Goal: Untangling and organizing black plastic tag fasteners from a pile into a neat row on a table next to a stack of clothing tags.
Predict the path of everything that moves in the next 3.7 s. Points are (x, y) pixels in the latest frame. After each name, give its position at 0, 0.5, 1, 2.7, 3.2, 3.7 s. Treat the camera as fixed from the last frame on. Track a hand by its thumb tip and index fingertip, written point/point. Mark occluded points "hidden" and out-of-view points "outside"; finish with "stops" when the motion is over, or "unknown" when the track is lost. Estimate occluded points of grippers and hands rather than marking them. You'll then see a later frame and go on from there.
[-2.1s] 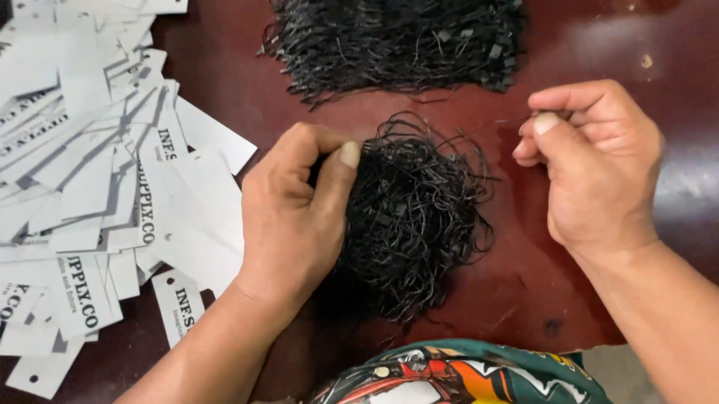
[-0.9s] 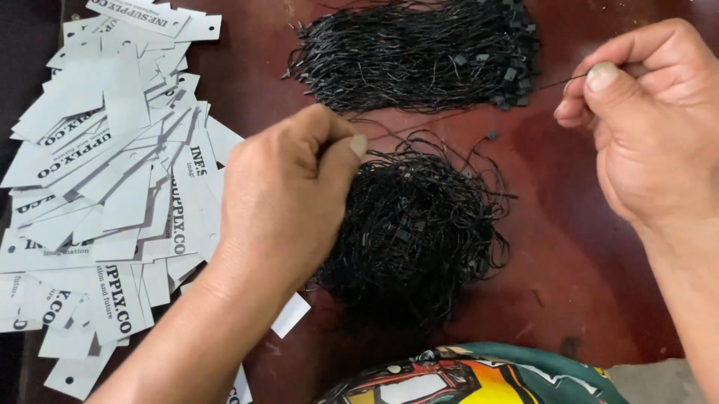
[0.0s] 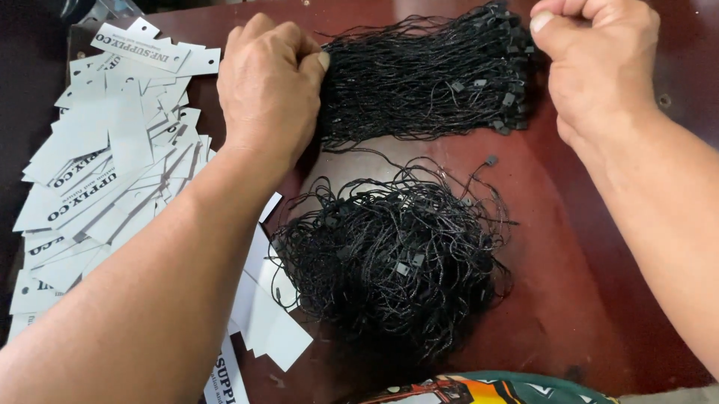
left hand: (322, 54)/(312, 63) (306, 47)/(312, 62) (282, 42)/(287, 40) (424, 264)/(414, 249) (421, 248)/(419, 242) (413, 258)/(416, 246)
right hand: (539, 24)/(533, 21) (524, 27)/(579, 25) (584, 28)/(574, 6) unknown

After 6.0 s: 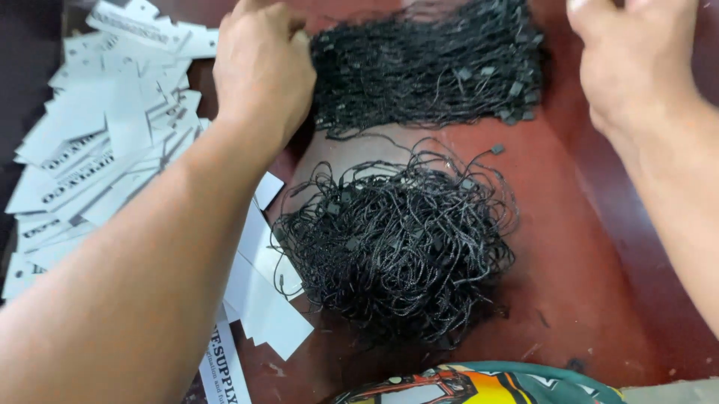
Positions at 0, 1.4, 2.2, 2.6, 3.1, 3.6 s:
black string tag fastener: hidden (498, 247) (523, 239) (550, 191) (539, 221) hidden
left hand: (287, 36)/(303, 45) (419, 249)/(422, 236) (537, 305)/(522, 192) (455, 213)/(455, 216) (474, 252)/(444, 157) (475, 260)/(471, 208)
right hand: outside/(616, 4) (522, 261)/(526, 248) (546, 251)/(544, 246) (667, 184)/(683, 155) (633, 233)/(654, 210) unknown

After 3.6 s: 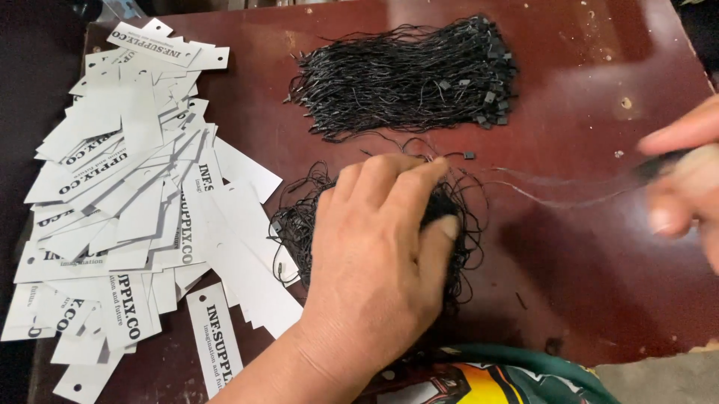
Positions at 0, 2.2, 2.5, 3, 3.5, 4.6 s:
black string tag fastener: hidden hidden hidden hidden (458, 199) (501, 210)
left hand: (450, 225)/(446, 182) (315, 54)/(309, 68) (348, 103)/(345, 80) (411, 205)/(408, 189) (409, 204)/(407, 190) (489, 212)/(482, 144)

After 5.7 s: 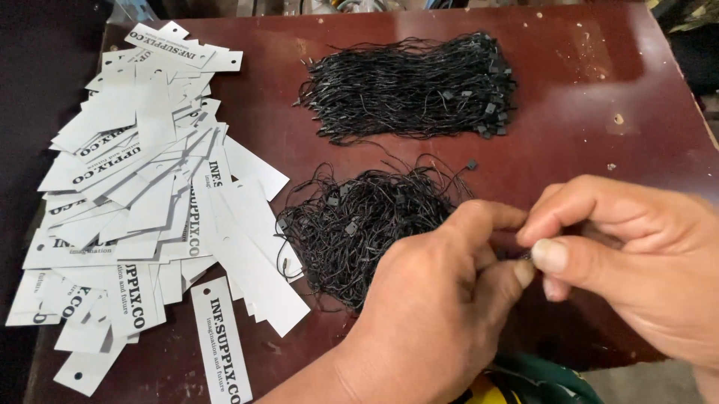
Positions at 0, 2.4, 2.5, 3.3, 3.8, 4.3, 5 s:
black string tag fastener: (526, 255) hidden (420, 41) (417, 46) hidden hidden hidden
left hand: (514, 272)/(520, 238) (291, 63)/(302, 70) (314, 44)/(321, 55) (329, 62)/(328, 71) (311, 51)/(312, 51) (377, 171)/(381, 159) (496, 204)/(484, 138)

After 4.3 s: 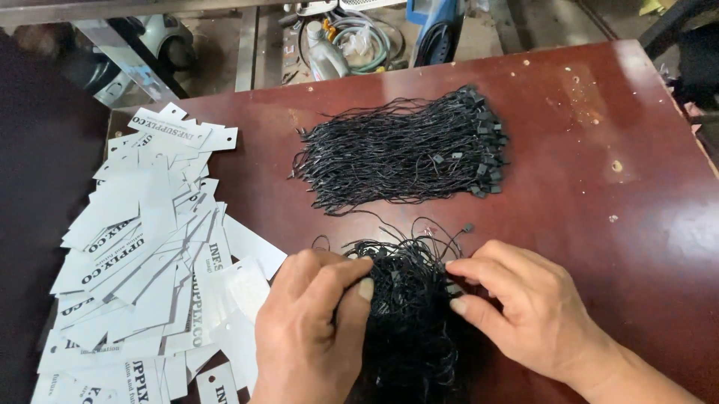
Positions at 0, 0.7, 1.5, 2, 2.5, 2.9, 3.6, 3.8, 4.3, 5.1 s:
black string tag fastener: (449, 288) (450, 306) (417, 155) (382, 114) (386, 119) hidden hidden hidden hidden hidden
black string tag fastener: (453, 242) (453, 242) (453, 242) (453, 242) (453, 242) (453, 242) (483, 266) (461, 257) (393, 112) hidden
left hand: (362, 277)/(366, 262) (478, 326)/(461, 254) (307, 185)/(314, 204) (286, 132)/(290, 138) (294, 138)/(294, 146) (283, 148)/(282, 138) (447, 295)/(446, 311) (354, 303)/(366, 314) (290, 129)/(293, 137) (311, 201)/(299, 161)
right hand: (455, 295)/(455, 269) (463, 308)/(455, 303) (525, 121)/(534, 108) (472, 94)/(469, 95) (473, 105)/(470, 106) (504, 129)/(497, 120) (507, 239)/(516, 245) (546, 218)/(554, 218) (490, 101)/(487, 104) (490, 321)/(495, 312)

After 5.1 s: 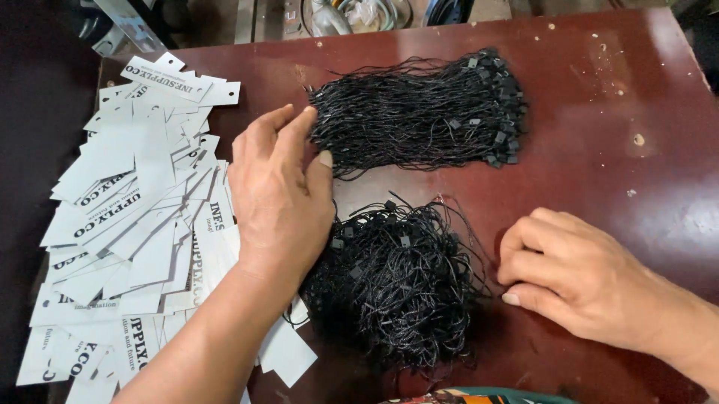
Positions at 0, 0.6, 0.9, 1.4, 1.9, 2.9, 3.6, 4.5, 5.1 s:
black string tag fastener: (492, 295) (466, 203) (479, 214) (425, 136) (407, 72) hidden hidden hidden hidden
black string tag fastener: hidden hidden hidden hidden hidden (458, 249) (462, 239) (535, 265) (570, 225)
left hand: (322, 158)/(311, 113) (496, 260)/(477, 178) (445, 211)/(447, 230) (324, 140)/(311, 174) (306, 76)/(290, 81) (401, 217)/(408, 208) (406, 227)/(408, 218) (467, 298)/(467, 223) (446, 293)/(448, 291)
right hand: (504, 290)/(509, 280) (473, 189)/(488, 194) (514, 219)/(499, 208) (533, 129)/(530, 148) (515, 65)/(499, 71) (472, 254)/(476, 250) (481, 254)/(494, 256) (583, 273)/(569, 258) (698, 156)/outside

